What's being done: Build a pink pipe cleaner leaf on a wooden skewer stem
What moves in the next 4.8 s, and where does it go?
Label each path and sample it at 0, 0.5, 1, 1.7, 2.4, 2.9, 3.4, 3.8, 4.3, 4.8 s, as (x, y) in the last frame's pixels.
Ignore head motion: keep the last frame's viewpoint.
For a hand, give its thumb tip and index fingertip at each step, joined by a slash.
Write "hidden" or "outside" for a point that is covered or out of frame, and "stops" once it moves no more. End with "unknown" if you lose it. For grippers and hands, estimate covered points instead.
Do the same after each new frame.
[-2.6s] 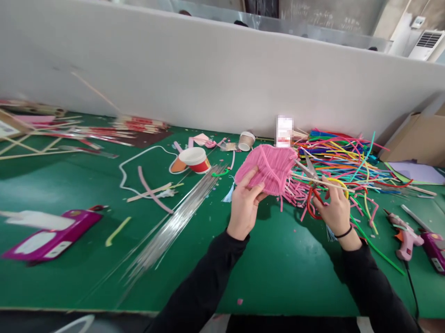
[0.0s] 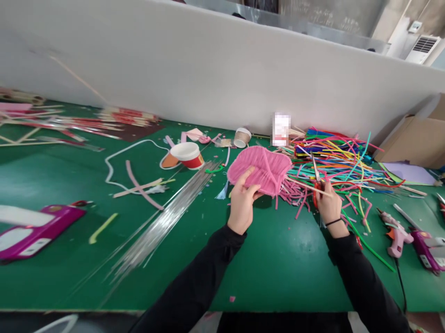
pink pipe cleaner leaf on a wooden skewer: (261, 170) (268, 177) (271, 178) (271, 176) (273, 179) (275, 182) (291, 183) (280, 178) (281, 196) (278, 199)
scissors with red and yellow handles: (319, 185) (329, 187) (314, 195) (312, 194) (312, 193) (315, 193) (329, 198) (316, 203) (314, 192) (311, 190)
left hand: (262, 185)/(255, 168) (257, 178)/(243, 157) (259, 179)/(246, 158) (260, 182)/(245, 158) (262, 183)/(248, 160) (257, 177)/(251, 158) (256, 173)/(269, 167) (269, 185)/(266, 165) (262, 182)/(265, 178) (264, 186)/(268, 176)
right hand: (316, 187)/(320, 184) (313, 188)/(320, 190) (296, 199)/(302, 199) (297, 198)/(302, 197) (295, 199)/(304, 198) (301, 192)/(304, 196) (314, 189)/(322, 197) (296, 199)/(306, 201) (315, 198)/(317, 191) (312, 197)/(316, 186)

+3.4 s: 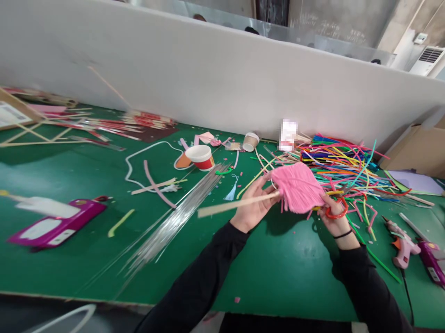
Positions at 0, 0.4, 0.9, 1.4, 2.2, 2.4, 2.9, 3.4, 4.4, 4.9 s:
pink pipe cleaner leaf on a wooden skewer: (298, 187) (287, 182) (287, 200) (285, 202) (286, 207) (286, 207) (289, 210) (292, 218) (292, 223) (291, 226)
scissors with red and yellow handles: (334, 203) (321, 208) (319, 197) (317, 195) (314, 190) (314, 189) (318, 190) (319, 190) (321, 195) (323, 197)
left hand: (265, 176)/(277, 171) (278, 188)/(274, 169) (270, 185)/(273, 182) (272, 189)/(276, 179) (275, 196)/(276, 172) (274, 196)/(277, 171) (274, 195)/(278, 172) (276, 196)/(283, 178) (278, 198)/(282, 189) (278, 200)/(285, 188)
right hand: (320, 194)/(328, 202) (302, 203)/(311, 205) (320, 203)/(322, 196) (317, 202)/(322, 191) (311, 198)/(319, 186) (310, 196)/(320, 185) (316, 195)/(324, 185) (326, 190)/(328, 191) (323, 195)/(327, 194) (323, 196)/(332, 198)

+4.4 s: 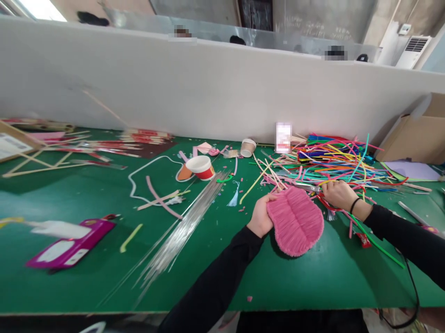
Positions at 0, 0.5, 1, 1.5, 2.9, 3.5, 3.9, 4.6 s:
pink pipe cleaner leaf on a wooden skewer: (295, 220) (294, 223) (293, 226) (291, 227) (298, 226) (296, 225) (298, 225) (294, 236)
scissors with red and yellow handles: (321, 191) (322, 193) (309, 191) stops
left hand: (279, 198)/(282, 189) (280, 200)/(285, 188) (280, 203)/(287, 183) (280, 202)/(286, 183) (293, 197)/(285, 186) (290, 194)/(284, 185) (291, 196)/(286, 186) (296, 203)/(288, 191)
right hand: (322, 191)/(327, 190) (323, 191)/(332, 193) (307, 184)/(309, 195) (303, 188)/(309, 199) (305, 190)/(306, 200) (306, 190)/(308, 203) (309, 194)/(310, 202) (299, 198)/(300, 201)

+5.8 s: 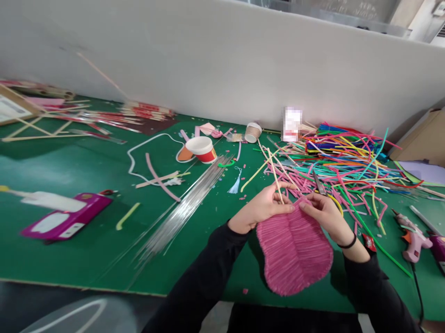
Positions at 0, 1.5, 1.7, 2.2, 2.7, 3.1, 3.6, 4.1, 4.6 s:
pink pipe cleaner leaf on a wooden skewer: (293, 247) (293, 252) (293, 252) (299, 225) (301, 190) (303, 192) (304, 192) (313, 176) (301, 160)
left hand: (297, 209)/(294, 188) (301, 207)/(298, 188) (302, 208)/(298, 191) (298, 194)/(295, 183) (305, 178)/(296, 161) (305, 181)/(294, 154) (304, 183)/(298, 161) (286, 169)/(300, 176) (294, 179)/(286, 163)
right hand: (297, 205)/(299, 204) (299, 205)/(302, 209) (300, 202)/(302, 205) (315, 186)/(316, 189) (308, 178)/(307, 177) (310, 182)/(305, 175) (305, 184)/(305, 179) (316, 201)/(305, 204) (316, 201)/(318, 190)

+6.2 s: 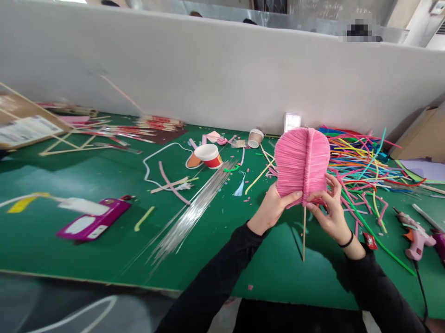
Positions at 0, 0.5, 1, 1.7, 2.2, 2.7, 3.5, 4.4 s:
pink pipe cleaner leaf on a wooden skewer: (305, 166) (301, 165) (299, 163) (294, 160) (309, 157) (325, 153) (325, 160) (325, 163)
left hand: (305, 193)/(302, 183) (301, 189)/(300, 181) (301, 189)/(300, 181) (300, 188)/(299, 184) (311, 199)/(307, 196) (306, 190)/(303, 189) (308, 194)/(302, 182) (306, 193)/(303, 182)
right hand: (307, 204)/(308, 203) (307, 202)/(308, 200) (311, 199)/(308, 197) (313, 194)/(318, 185) (324, 191)/(325, 186) (326, 189)/(329, 183) (320, 192)/(318, 190) (320, 193)/(319, 188)

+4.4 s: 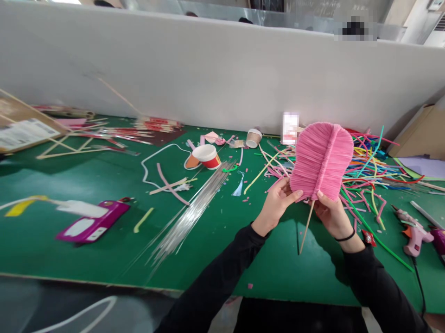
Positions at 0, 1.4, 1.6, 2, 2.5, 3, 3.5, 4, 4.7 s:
pink pipe cleaner leaf on a wooden skewer: (323, 162) (304, 165) (300, 160) (293, 155) (297, 159) (286, 152) (292, 150) (293, 151) (300, 155)
left hand: (304, 191)/(300, 181) (308, 194)/(303, 180) (304, 190)/(297, 179) (299, 186)/(289, 175) (300, 187)/(296, 179) (297, 183)/(284, 170) (303, 186)/(288, 172) (305, 187)/(293, 177) (298, 181)/(291, 180)
right hand: (317, 192)/(317, 187) (309, 194)/(309, 198) (320, 187)/(310, 194) (317, 189)/(315, 196) (318, 194)/(315, 195) (320, 187)/(315, 189) (317, 185)/(315, 187) (317, 184)/(316, 186) (315, 188)/(313, 190)

